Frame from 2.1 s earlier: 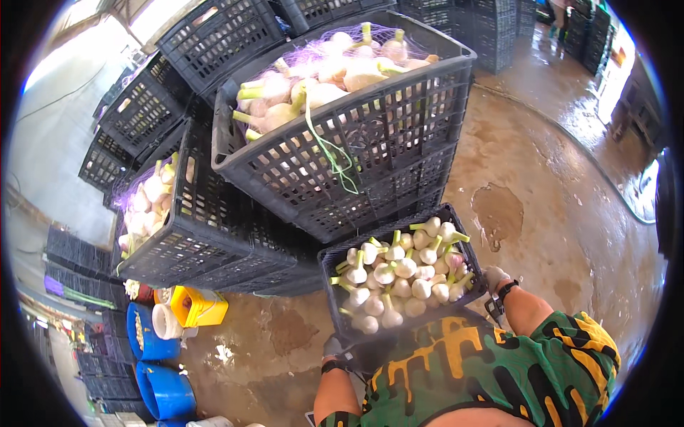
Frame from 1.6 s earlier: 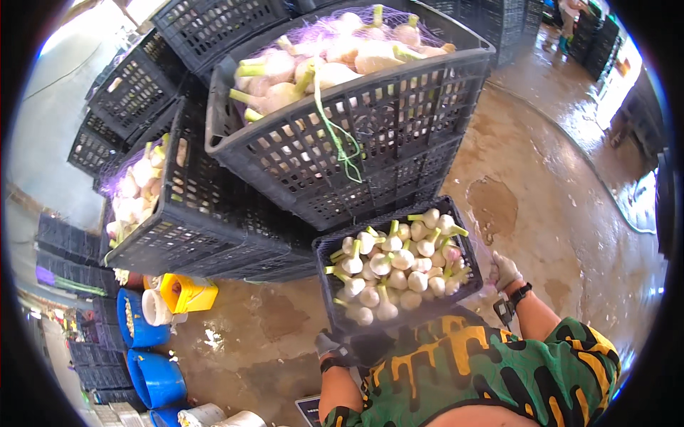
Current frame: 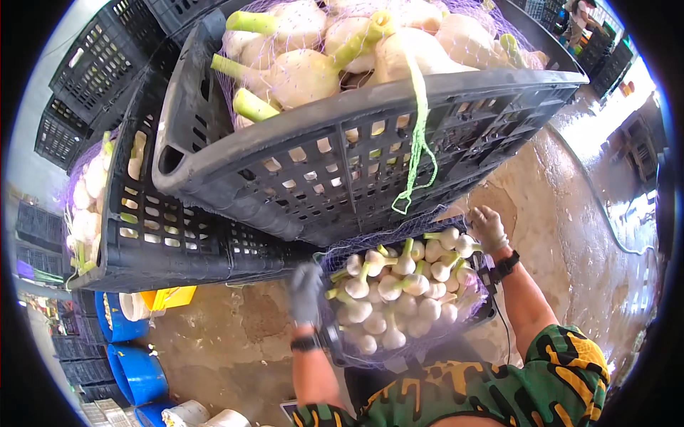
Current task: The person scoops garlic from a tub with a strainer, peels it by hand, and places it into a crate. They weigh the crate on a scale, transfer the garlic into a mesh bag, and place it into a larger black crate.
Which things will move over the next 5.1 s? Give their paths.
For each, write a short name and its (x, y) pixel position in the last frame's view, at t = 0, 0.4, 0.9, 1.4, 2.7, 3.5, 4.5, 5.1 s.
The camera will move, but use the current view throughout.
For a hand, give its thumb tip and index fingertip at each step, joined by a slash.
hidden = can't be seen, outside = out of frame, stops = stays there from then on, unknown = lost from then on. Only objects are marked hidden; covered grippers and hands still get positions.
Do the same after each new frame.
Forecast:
purple drawstring mesh bag of garlic: (401, 290) (405, 294) (408, 297) (425, 313) (450, 302) (469, 307) (487, 323) (440, 295)
left hand: (312, 267)/(318, 272) (326, 303)/(315, 302) (307, 339)/(306, 344) (283, 370)/(294, 374) (468, 286)/(465, 266) (473, 270)/(459, 251) (444, 342)/(448, 347) (460, 288)/(458, 290)
right hand: (467, 220)/(468, 213) (453, 250)/(452, 248) (501, 256)/(497, 254) (518, 248)/(510, 254) (471, 237)/(475, 230) (529, 212)/(519, 221) (461, 296)/(468, 225) (493, 250)/(485, 240)

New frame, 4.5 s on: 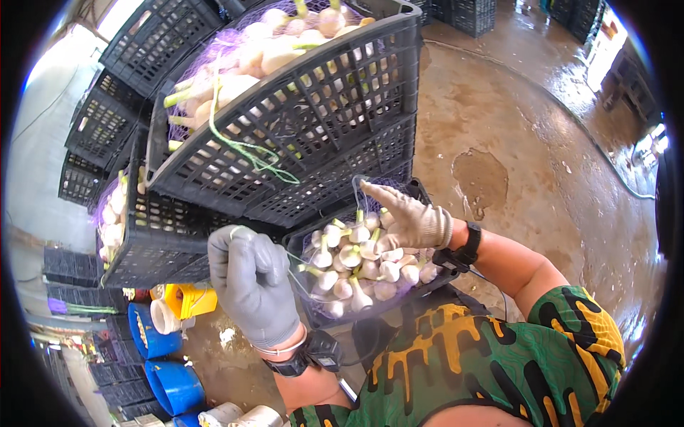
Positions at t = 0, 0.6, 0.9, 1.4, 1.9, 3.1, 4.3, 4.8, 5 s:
purple drawstring mesh bag of garlic: (367, 259) (373, 250) (370, 260) (359, 267) (347, 263) (349, 263) (331, 273) (362, 256) (374, 254)
left hand: (238, 233)/(245, 238) (385, 241)/(385, 244) (291, 288)/(293, 296) (309, 249)/(314, 246) (353, 203)/(354, 203) (296, 252)/(278, 238) (362, 249)/(357, 240) (345, 221)/(349, 225) (379, 221)/(377, 223)
right hand: (377, 246)/(368, 182) (425, 205)/(423, 198) (432, 218)/(428, 211) (378, 204)/(379, 188) (386, 220)/(375, 224) (359, 208)/(359, 222) (295, 225)/(285, 226) (393, 270)/(388, 268) (376, 320)/(369, 315)

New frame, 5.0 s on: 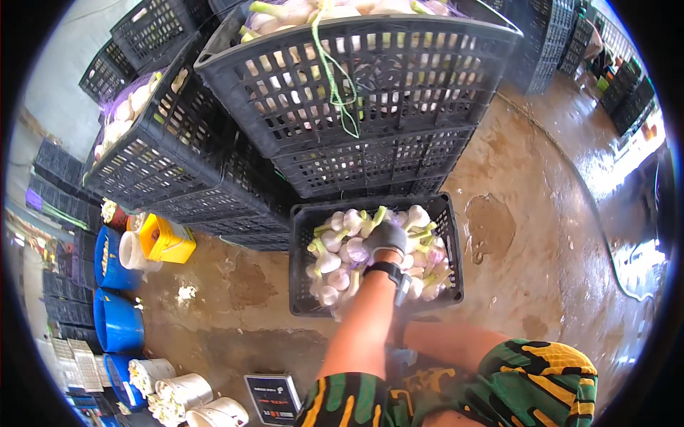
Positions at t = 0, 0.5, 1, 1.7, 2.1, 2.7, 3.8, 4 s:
purple drawstring mesh bag of garlic: (376, 256) (363, 261) (353, 274) (358, 266) (355, 271) (361, 248) (350, 270) (366, 263)
left hand: (393, 224)/(389, 227) (394, 228)/(392, 226) (373, 232)/(375, 221) (376, 225)/(382, 205) (398, 220)/(389, 218) (371, 223)/(366, 225) (402, 226)/(393, 225) (375, 215)/(373, 207)
right hand: (355, 326)/(348, 318) (441, 296)/(439, 293) (387, 262)/(381, 258) (352, 274)/(357, 271) (381, 281)/(371, 281) (424, 271)/(423, 264) (380, 270)/(381, 267) (369, 197)/(370, 196)

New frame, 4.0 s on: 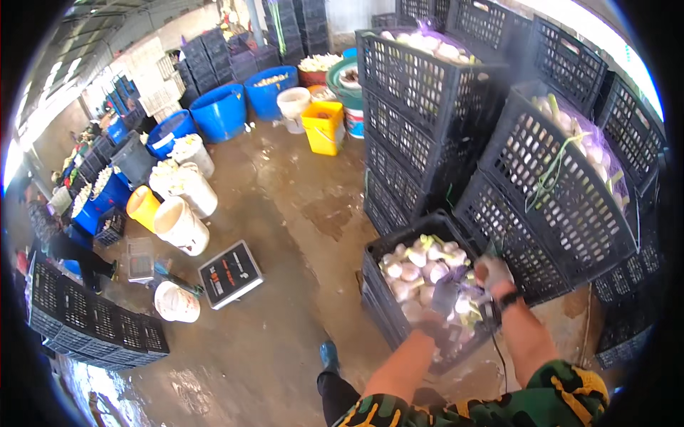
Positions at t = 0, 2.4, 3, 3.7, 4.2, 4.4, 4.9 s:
purple drawstring mesh bag of garlic: (430, 286) (438, 252) hidden hidden hidden hidden hidden
left hand: (467, 272)/(470, 269) (201, 279)/(202, 282) (209, 200)/(208, 201) (202, 139)/(202, 141) (202, 128)/(203, 131) (200, 123)/(201, 124) (202, 118)/(203, 120)
right hand: (477, 260)/(476, 261) (388, 245)/(392, 248) (340, 171)/(344, 167) (279, 103)/(282, 103) (242, 71)/(244, 74) (233, 61)/(234, 66) (237, 65)/(237, 68)

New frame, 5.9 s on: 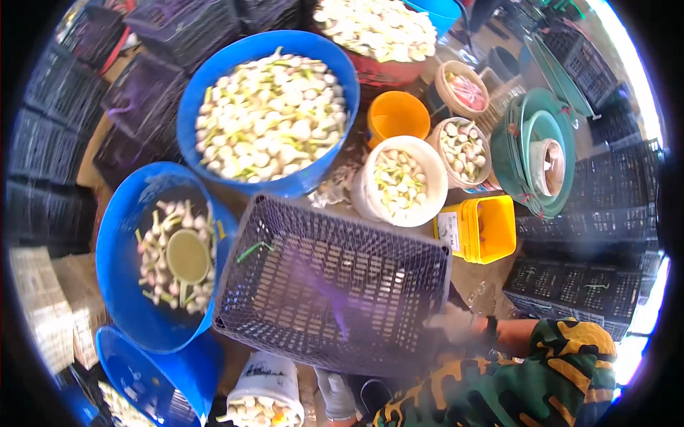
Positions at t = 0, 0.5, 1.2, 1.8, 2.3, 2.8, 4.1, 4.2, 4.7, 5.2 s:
dark crate with purple mesh liner: (333, 286) (336, 264) (347, 241) stops
handful of garlic bulbs: hidden hidden (396, 189) (401, 194) (355, 250) (346, 240) stops
handful of garlic bulbs: hidden hidden hidden hidden hidden (407, 186) (354, 256) (353, 253) (343, 252) (343, 252)
left hand: (335, 354)/(316, 341) (337, 295)/(330, 298) (387, 180)/(380, 188) (398, 201)/(386, 197) (336, 254)/(341, 254) (398, 175)/(378, 184) (351, 263)/(348, 266) (352, 262)/(345, 263) (356, 266)/(344, 263) (362, 259)/(346, 253)
right hand: (426, 319)/(421, 310) (412, 255)/(411, 255) (398, 178)/(396, 170) (414, 184)/(397, 188) (354, 241)/(351, 242) (420, 191)/(416, 171) (371, 247)/(369, 238) (372, 238)/(369, 230) (364, 238)/(360, 240) (367, 240)/(367, 238)

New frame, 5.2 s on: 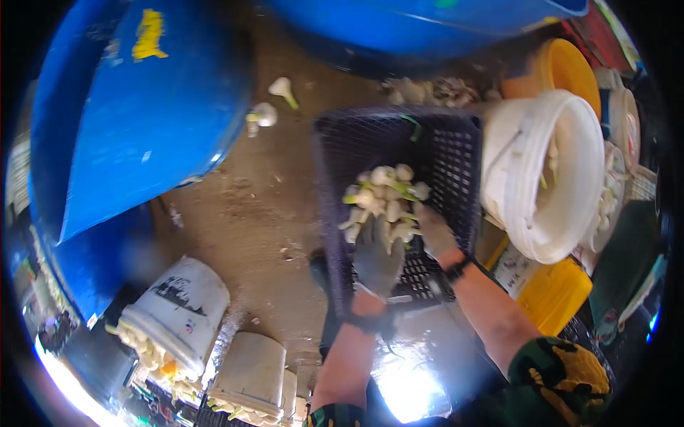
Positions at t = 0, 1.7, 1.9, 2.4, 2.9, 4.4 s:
pale green plastic strainer: hidden (169, 65) (170, 74) (137, 29) (146, 152) (186, 216)
scoop of wet garlic bulbs: hidden (91, 118) (91, 118) (91, 118) (106, 166) (178, 295)
left hand: (397, 237)/(378, 212) (69, 224)/(73, 239) (71, 234)/(73, 249) (73, 229)/(74, 245) (63, 226)/(65, 242) (246, 283)/(230, 269)
right hand: (418, 208)/(418, 203) (157, 110)/(167, 104) (170, 106)/(174, 113) (149, 26)/(155, 13) (160, 130)/(167, 128) (224, 220)/(177, 181)

